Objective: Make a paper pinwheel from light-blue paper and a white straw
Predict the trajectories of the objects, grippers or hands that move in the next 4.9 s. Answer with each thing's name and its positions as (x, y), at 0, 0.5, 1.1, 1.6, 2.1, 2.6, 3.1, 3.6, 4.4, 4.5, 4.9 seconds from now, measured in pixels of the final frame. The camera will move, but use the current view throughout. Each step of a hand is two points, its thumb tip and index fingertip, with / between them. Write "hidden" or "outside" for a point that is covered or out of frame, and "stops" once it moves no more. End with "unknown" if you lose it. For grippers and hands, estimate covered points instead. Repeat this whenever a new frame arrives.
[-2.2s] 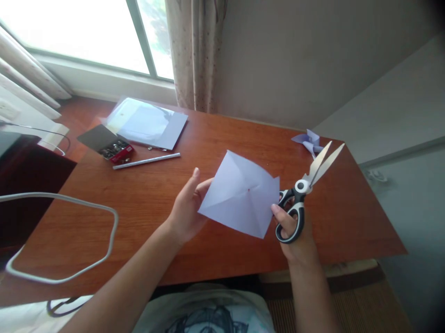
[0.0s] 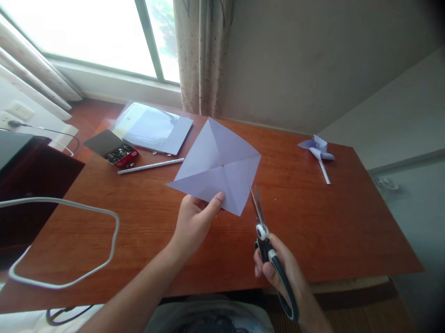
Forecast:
light-blue paper square: (222, 166) (211, 165) (217, 165) (222, 168) stops
black-and-white scissors: (263, 233) (253, 240) (247, 238) stops
left hand: (227, 194)/(221, 207) (218, 191)/(215, 201) (221, 191)/(216, 205) (226, 192)/(222, 204) stops
right hand: (262, 261)/(259, 254) (253, 267)/(254, 264) (247, 268)/(247, 263) (247, 264)/(247, 261) stops

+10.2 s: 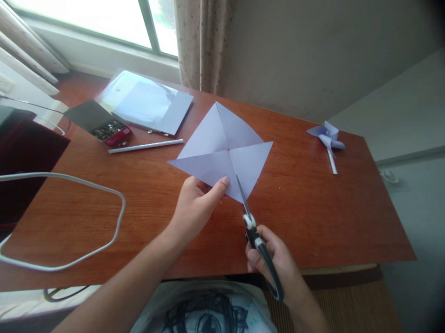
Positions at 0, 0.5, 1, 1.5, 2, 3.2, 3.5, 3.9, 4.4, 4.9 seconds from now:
light-blue paper square: (228, 150) (228, 150) (228, 149) (228, 149) (228, 150) (233, 153) (239, 159) stops
left hand: (232, 179)/(228, 190) (231, 179)/(227, 190) (232, 179)/(228, 187) (232, 178)/(227, 188) (231, 178)/(228, 187) (235, 182)/(230, 192) (239, 189)/(234, 198) (240, 189)/(234, 193) stops
right hand: (245, 248)/(250, 248) (245, 248)/(251, 248) (244, 248)/(251, 249) (243, 248)/(250, 249) (242, 248)/(251, 250) (249, 252)/(247, 246) (249, 247)/(246, 242) (249, 241)/(245, 239) stops

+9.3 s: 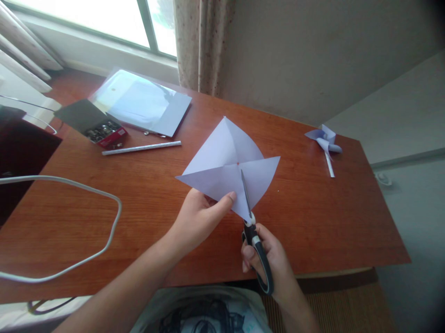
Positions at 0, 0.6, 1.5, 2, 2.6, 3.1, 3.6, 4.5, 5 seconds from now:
light-blue paper square: (236, 165) (236, 165) (244, 175) (245, 176) (245, 176) (239, 167) (222, 163) (234, 168) (241, 172)
black-and-white scissors: (250, 221) (250, 223) (255, 218) (256, 218) (255, 218) (251, 224) (290, 217) (286, 177) (318, 161)
left hand: (239, 193)/(234, 197) (238, 193)/(231, 198) (243, 205)/(243, 207) (242, 206)/(247, 209) (244, 207)/(245, 208) (239, 198)/(234, 197) (229, 185)/(224, 193) (235, 194)/(230, 182) (240, 200)/(233, 189)
right hand: (241, 244)/(246, 246) (243, 253)/(245, 247) (246, 243)/(246, 243) (245, 243)/(245, 241) (245, 241)/(245, 241) (249, 256)/(243, 245) (287, 241)/(278, 243) (275, 200)/(277, 195) (282, 177)/(286, 177)

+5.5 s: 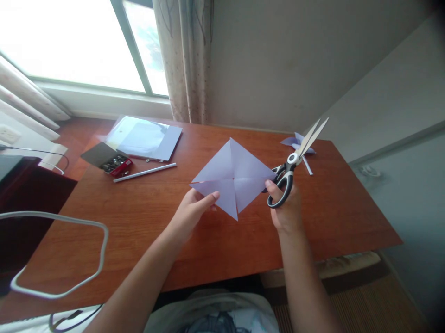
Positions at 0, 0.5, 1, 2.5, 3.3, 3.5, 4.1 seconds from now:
light-blue paper square: (233, 179) (232, 192) (225, 198) (219, 205) (216, 201) (216, 202) (223, 208)
black-and-white scissors: (293, 160) (282, 156) (263, 158) (268, 155) (258, 163) stops
left hand: (222, 191)/(219, 188) (204, 179)/(208, 185) (216, 193)/(219, 192) (235, 191)/(238, 195) stops
right hand: (265, 180)/(272, 175) (267, 187)/(270, 182) (249, 189)/(258, 186) (246, 182)/(249, 183) (239, 192)/(247, 189) stops

